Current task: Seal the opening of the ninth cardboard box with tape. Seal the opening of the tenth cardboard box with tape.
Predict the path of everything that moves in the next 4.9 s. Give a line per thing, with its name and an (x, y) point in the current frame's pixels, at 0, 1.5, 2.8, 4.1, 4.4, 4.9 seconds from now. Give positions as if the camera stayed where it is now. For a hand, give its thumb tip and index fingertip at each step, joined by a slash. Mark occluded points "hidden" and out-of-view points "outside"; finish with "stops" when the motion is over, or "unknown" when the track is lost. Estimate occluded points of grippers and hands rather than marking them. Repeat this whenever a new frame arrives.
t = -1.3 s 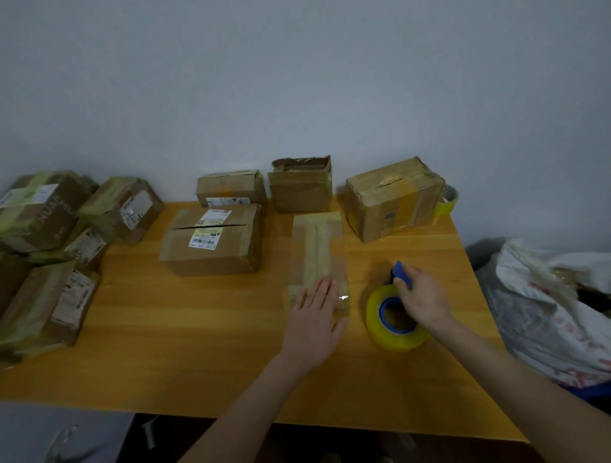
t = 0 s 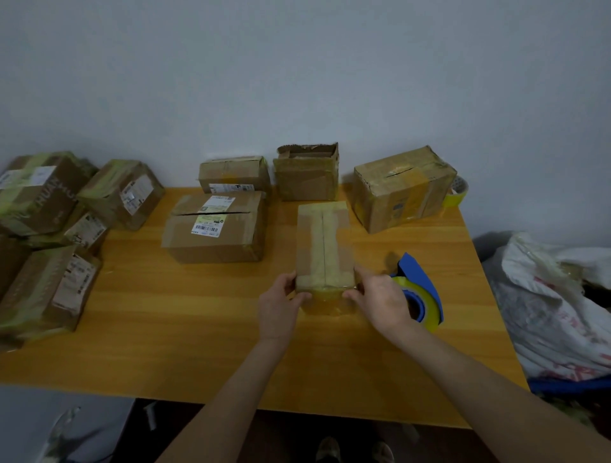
narrow taped cardboard box: (325, 256) (326, 253) (327, 254) (102, 247) (95, 252) (91, 252)
left hand: (309, 295)/(295, 274) (306, 287)/(293, 261) (300, 256)/(295, 255) (44, 237)/(48, 245) (39, 242)/(37, 233) (149, 219)/(138, 201)
right hand: (341, 287)/(354, 262) (349, 285)/(357, 271) (338, 257)/(357, 254) (61, 243)/(108, 236) (67, 259)/(102, 250) (185, 230)/(214, 214)

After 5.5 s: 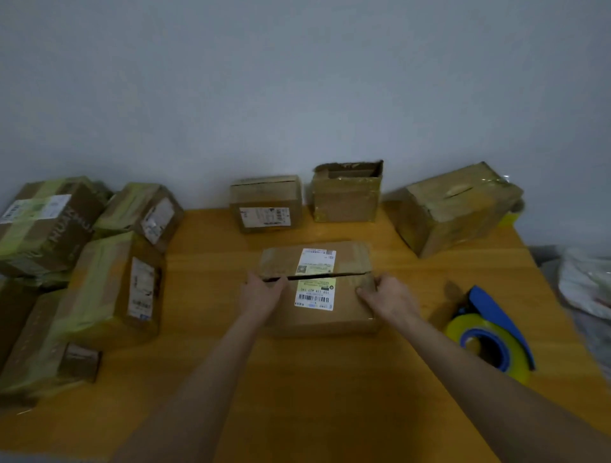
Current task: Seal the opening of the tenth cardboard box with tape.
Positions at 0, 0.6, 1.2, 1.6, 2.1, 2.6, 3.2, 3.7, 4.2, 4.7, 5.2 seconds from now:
wide cardboard box with white and yellow label: (317, 287) (383, 331) (383, 330) (385, 330) (392, 335) (394, 347) (394, 347) (394, 347) (402, 344) (402, 346) (391, 339)
blue tape dispenser with yellowish tape roll: (490, 341) (490, 341) (475, 341) (478, 328) (464, 282) (403, 303) (422, 307) (415, 310) (412, 310) (424, 315) (439, 312)
left hand: (285, 277)/(259, 275) (353, 334)/(317, 293) (380, 365)/(363, 302) (380, 366)/(364, 308) (382, 362)/(370, 309) (358, 293)/(361, 304) (299, 308)/(297, 319) (309, 317)/(309, 325) (342, 325)/(332, 293) (381, 359)/(347, 309) (379, 365)/(341, 302)
right hand: (359, 285)/(373, 283) (434, 329)/(456, 335) (492, 340)/(506, 334) (485, 330)/(490, 289) (474, 301)/(466, 263) (417, 331)/(401, 287) (421, 322)/(398, 274) (413, 323)/(392, 277) (403, 330)/(399, 276) (430, 331)/(409, 285) (444, 332)/(430, 284)

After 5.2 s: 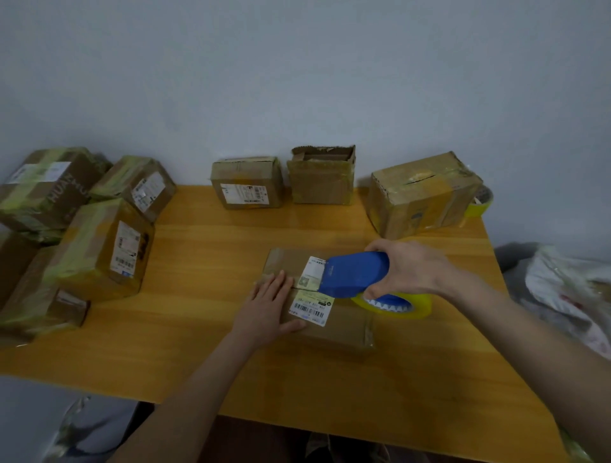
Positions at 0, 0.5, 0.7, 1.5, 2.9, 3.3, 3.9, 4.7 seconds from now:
wide cardboard box with white and yellow label: (314, 298) (313, 299) (313, 298) (311, 297) (307, 285) (307, 285) (305, 280) (299, 273)
blue tape dispenser with yellowish tape roll: (373, 284) (373, 285) (394, 288) (399, 298) (423, 315) (426, 319) (410, 317) (426, 287)
left hand: (308, 322)/(291, 271) (319, 322)/(304, 279) (318, 321)/(304, 277) (341, 327)/(323, 281) (361, 336)/(351, 281) (358, 337)/(351, 280) (353, 338)/(351, 281) (348, 299)/(339, 264)
right hand: (361, 295)/(362, 255) (361, 293)/(357, 253) (385, 296)/(376, 262) (398, 312)/(385, 270) (426, 330)/(412, 285) (431, 333)/(413, 293) (399, 325)/(390, 288) (416, 279)/(425, 265)

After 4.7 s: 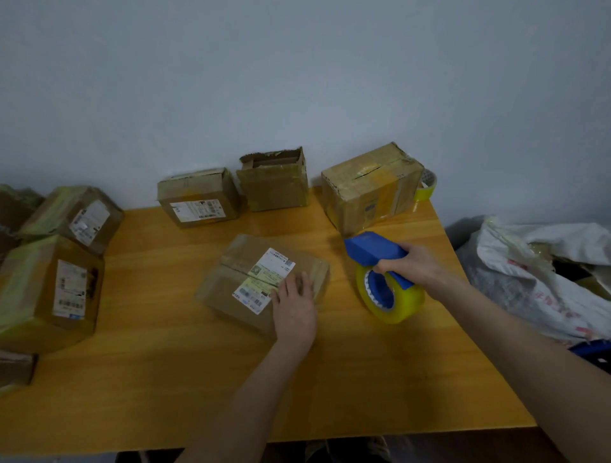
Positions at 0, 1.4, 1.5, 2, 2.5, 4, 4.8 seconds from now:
wide cardboard box with white and yellow label: (263, 284) (299, 252) (300, 256) (299, 269) (299, 269) (299, 269) (290, 266)
blue tape dispenser with yellowish tape roll: (385, 276) (364, 259) (364, 257) (368, 253) (342, 276) (382, 297) (371, 305)
left hand: (316, 300)/(301, 267) (312, 285)/(302, 256) (311, 289)/(301, 258) (298, 259)/(292, 253) (290, 269)/(293, 270) (254, 307)/(253, 318) (268, 309)/(276, 287)
right hand: (374, 271)/(382, 255) (354, 264)/(368, 236) (357, 263)/(369, 234) (374, 264)/(365, 230) (351, 294)/(340, 251) (386, 311)/(368, 276) (369, 317)/(355, 283)

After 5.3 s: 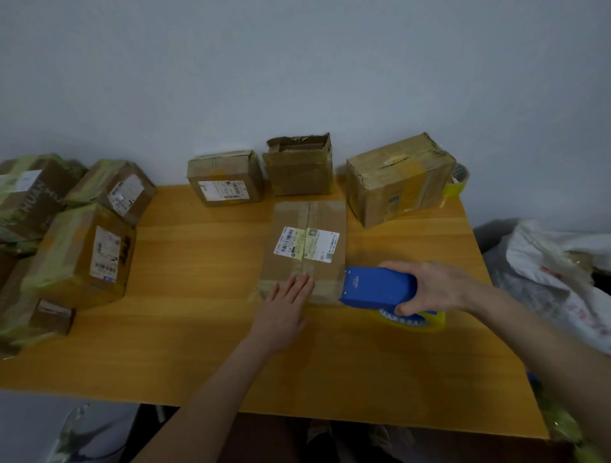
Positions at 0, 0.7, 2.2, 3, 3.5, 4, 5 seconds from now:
blue tape dispenser with yellowish tape roll: (392, 297) (419, 302) (399, 279) stops
left hand: (306, 314)/(308, 273) (335, 326)/(339, 277) (340, 329)/(340, 276) (284, 287)/(266, 267) (267, 286)/(259, 285) (277, 293)/(261, 286) (296, 273)/(261, 255)
right hand: (394, 309)/(374, 263) (422, 315)/(400, 268) (411, 257)/(412, 267) (326, 284)/(352, 260) (333, 287)/(357, 271) (335, 295)/(354, 280) (315, 280)/(338, 252)

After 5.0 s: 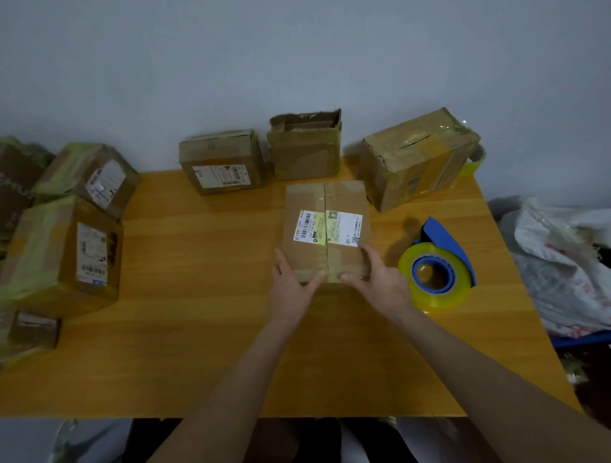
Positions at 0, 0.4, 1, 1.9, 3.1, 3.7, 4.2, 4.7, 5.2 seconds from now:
wide cardboard box with white and yellow label: (327, 234) (297, 249) (293, 243) (331, 250) (332, 256) stops
blue tape dispenser with yellowish tape roll: (436, 268) (436, 268) (436, 268) (441, 268) (440, 262) (411, 257) (404, 267) (392, 273) (438, 293)
left hand: (319, 267)/(276, 248) (294, 261)/(274, 239) (254, 271)/(225, 255) (353, 283)/(341, 243) (358, 271)/(340, 241) (335, 244)/(335, 249) (336, 259)/(343, 260) (320, 265)/(326, 265) (261, 291)/(266, 299)
right hand: (340, 273)/(361, 241) (320, 303)/(321, 307) (326, 252)/(349, 197) (392, 256)/(414, 243) (440, 269)/(442, 247) (422, 278)/(404, 232) (421, 286)/(393, 237) (397, 291)/(381, 239) (447, 307)/(414, 264)

